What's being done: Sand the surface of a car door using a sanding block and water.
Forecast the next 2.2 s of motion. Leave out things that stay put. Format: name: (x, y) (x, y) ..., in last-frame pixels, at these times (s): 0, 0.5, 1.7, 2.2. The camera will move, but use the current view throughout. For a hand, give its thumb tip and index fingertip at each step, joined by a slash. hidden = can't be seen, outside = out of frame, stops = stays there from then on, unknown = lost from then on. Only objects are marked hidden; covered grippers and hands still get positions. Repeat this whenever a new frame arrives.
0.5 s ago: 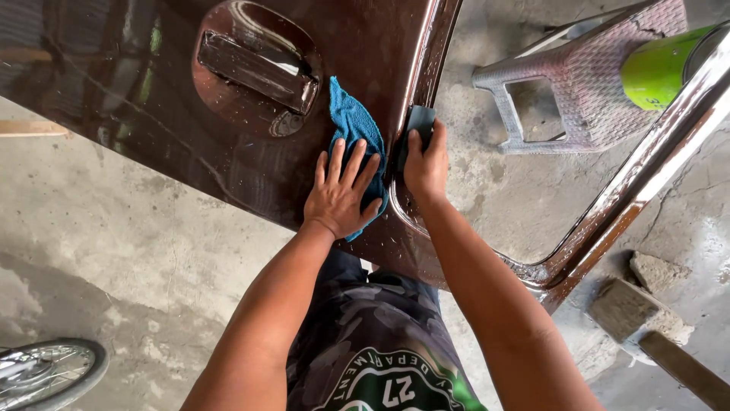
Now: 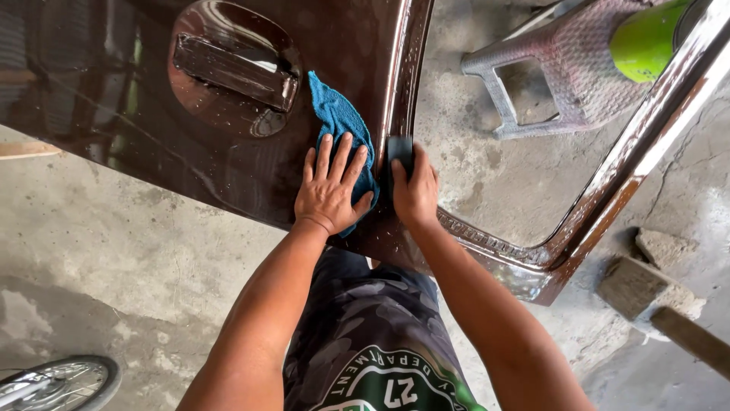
blue cloth: (343, 134) (345, 134) (345, 129) (376, 187)
dark gray sanding block: (399, 156) (404, 180) (403, 183) (416, 193)
left hand: (370, 194)/(365, 147) (370, 191)/(364, 143) (370, 182)/(361, 136) (382, 244)/(382, 200)
right hand: (397, 164)/(416, 144) (403, 188)/(421, 164) (406, 191)/(424, 160) (417, 202)/(432, 174)

